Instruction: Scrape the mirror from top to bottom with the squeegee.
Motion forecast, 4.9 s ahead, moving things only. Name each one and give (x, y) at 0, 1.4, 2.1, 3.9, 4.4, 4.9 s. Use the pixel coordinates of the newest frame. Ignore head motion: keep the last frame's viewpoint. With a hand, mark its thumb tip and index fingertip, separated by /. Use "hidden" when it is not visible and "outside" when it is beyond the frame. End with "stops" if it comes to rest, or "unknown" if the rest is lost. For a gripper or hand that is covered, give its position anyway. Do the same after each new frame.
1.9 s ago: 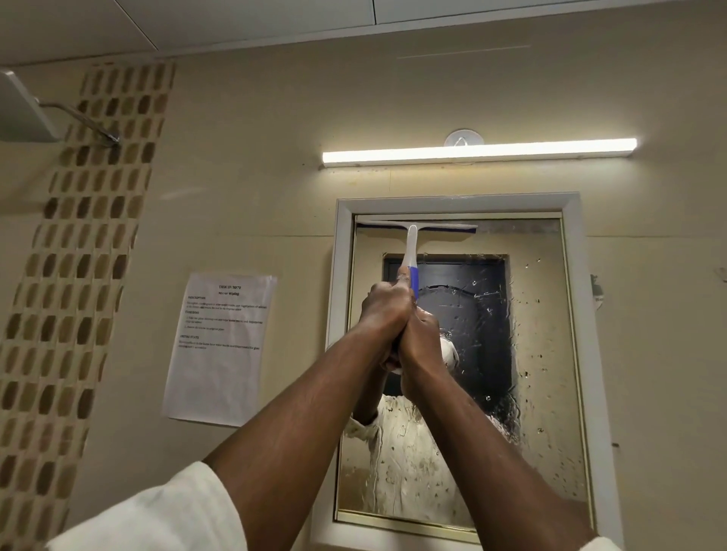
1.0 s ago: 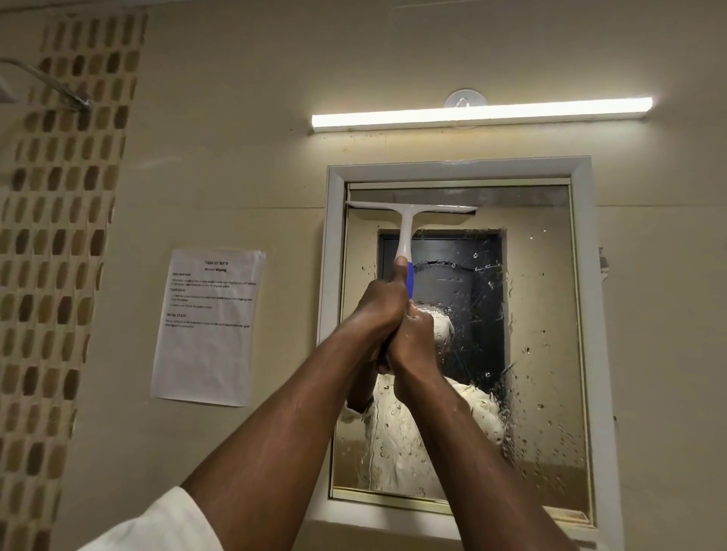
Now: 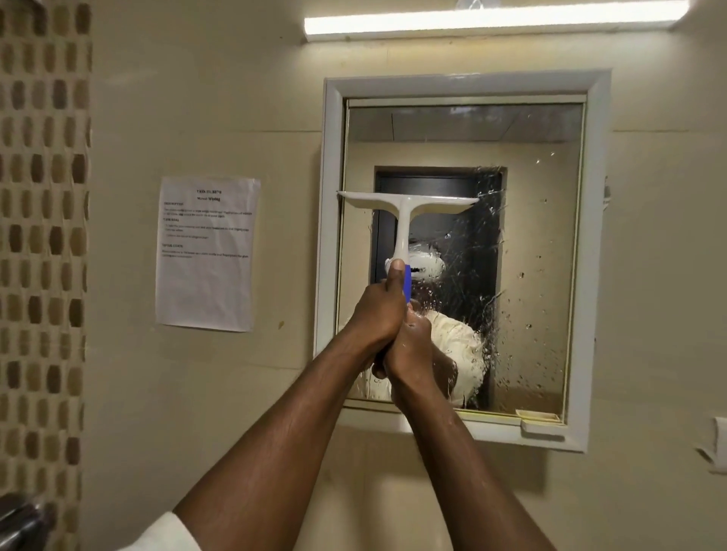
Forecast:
white squeegee with blue handle: (401, 245) (397, 394) (395, 459) (469, 147) (464, 187) (457, 232)
left hand: (399, 258)/(418, 302) (394, 414)/(412, 465) (391, 479)/(409, 539) (470, 153)/(471, 198) (465, 197)/(475, 242) (455, 246)/(467, 287)
right hand: (393, 304)/(372, 323) (384, 465)/(366, 486) (385, 540)/outside (456, 208)/(442, 225) (459, 245)/(438, 264) (451, 291)/(428, 310)

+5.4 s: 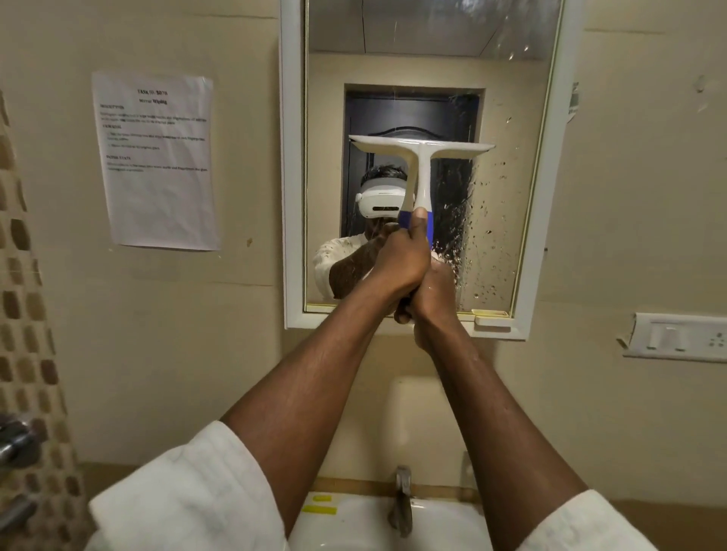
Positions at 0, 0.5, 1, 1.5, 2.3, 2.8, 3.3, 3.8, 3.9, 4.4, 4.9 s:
white squeegee with blue handle: (423, 192) (423, 266) (428, 341) (429, 352) (486, 74) (493, 30) (490, 86) (479, 196) (477, 213) (470, 284) (465, 337)
left hand: (422, 203)/(437, 247) (422, 281)/(427, 300) (428, 356)/(438, 398) (429, 368)/(440, 405) (491, 83)/(486, 140) (496, 43)/(479, 96) (490, 93)/(485, 147) (479, 210)/(479, 247) (478, 228)/(477, 265) (473, 299)/(471, 316) (470, 353)/(476, 386)
right hand: (415, 254)/(393, 272) (412, 323)/(393, 345) (420, 401)/(402, 428) (420, 408)/(401, 441) (475, 137)/(450, 164) (480, 101)/(458, 122) (481, 145)/(456, 166) (470, 252)/(448, 272) (468, 270)/(448, 290) (459, 340)/(440, 361) (458, 393)/(435, 417)

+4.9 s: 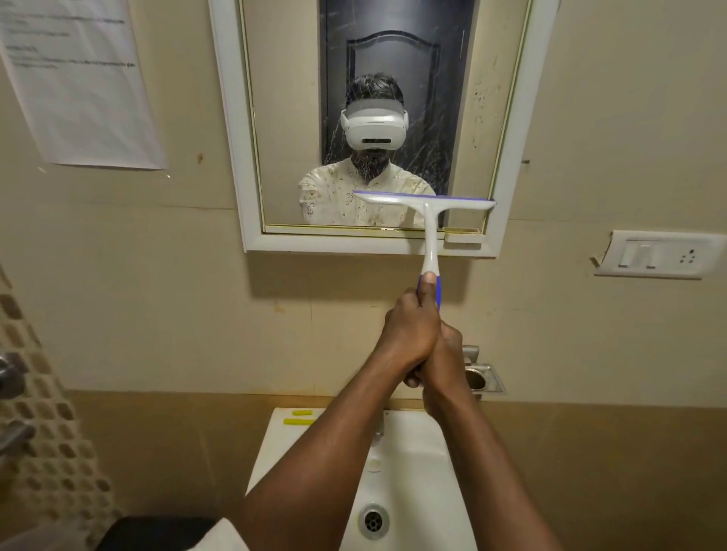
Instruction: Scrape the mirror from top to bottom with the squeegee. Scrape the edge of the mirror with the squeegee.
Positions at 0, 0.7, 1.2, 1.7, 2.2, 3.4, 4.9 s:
white squeegee with blue handle: (431, 253) (428, 275) (428, 246) (400, 110) outside outside outside
left hand: (433, 268)/(440, 303) (429, 287)/(439, 325) (428, 260)/(440, 283) (419, 135)/(431, 156) outside outside outside
right hand: (421, 310)/(398, 334) (426, 326)/(400, 361) (424, 305)/(407, 340) (426, 165)/(416, 191) outside outside outside

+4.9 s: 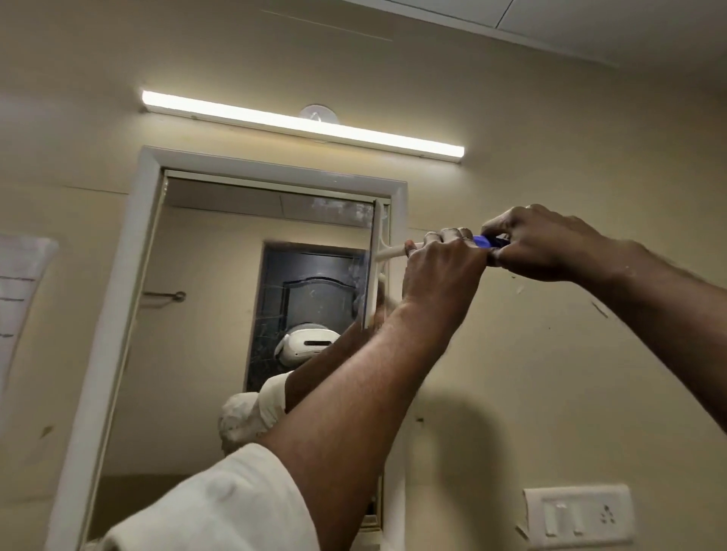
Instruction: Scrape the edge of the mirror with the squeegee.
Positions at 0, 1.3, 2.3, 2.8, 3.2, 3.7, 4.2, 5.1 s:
white squeegee with blue handle: (413, 248) (195, 287) (242, 304) (346, 322) (426, 336) (423, 335) (242, 364) (174, 390)
left hand: (451, 270)/(456, 230) (250, 319)/(249, 268) (296, 330)/(298, 282) (390, 342)/(394, 304) (469, 355)/(475, 322) (469, 343)/(477, 315) (294, 384)/(299, 349) (213, 432)/(230, 367)
right hand: (471, 243)/(475, 241) (253, 298)/(266, 298) (305, 318)/(312, 323) (416, 328)/(434, 341) (494, 336)/(490, 335) (502, 327)/(517, 342) (310, 383)/(320, 375) (247, 395)/(247, 380)

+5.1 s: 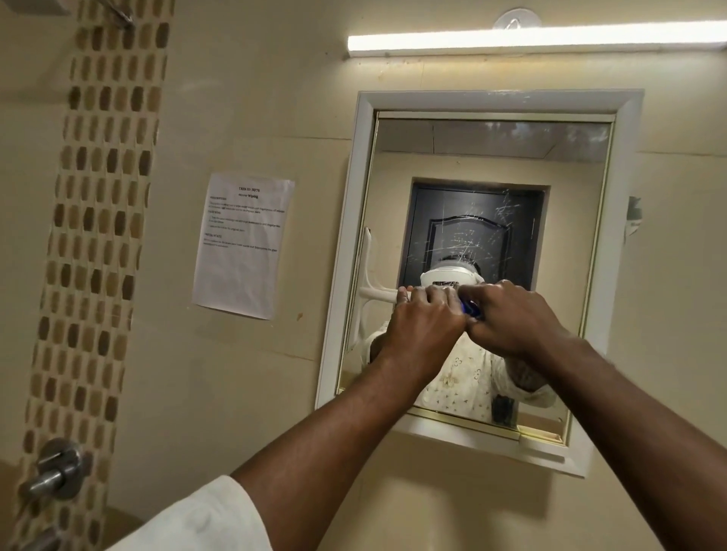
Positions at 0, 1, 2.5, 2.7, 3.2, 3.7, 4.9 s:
white squeegee with blue handle: (398, 296) (567, 360) (417, 346) (394, 347) (426, 351) (566, 375) (644, 357)
left hand: (427, 332)/(439, 284) (627, 390)/(630, 365) (450, 370)/(464, 327) (425, 378)/(434, 352) (456, 378)/(472, 334) (606, 433)/(626, 398) (668, 430)/(697, 371)
right hand: (456, 308)/(451, 297) (672, 388)/(672, 398) (471, 368)/(470, 345) (445, 371)/(446, 351) (482, 366)/(483, 350) (669, 408)/(686, 417) (705, 423)/outside

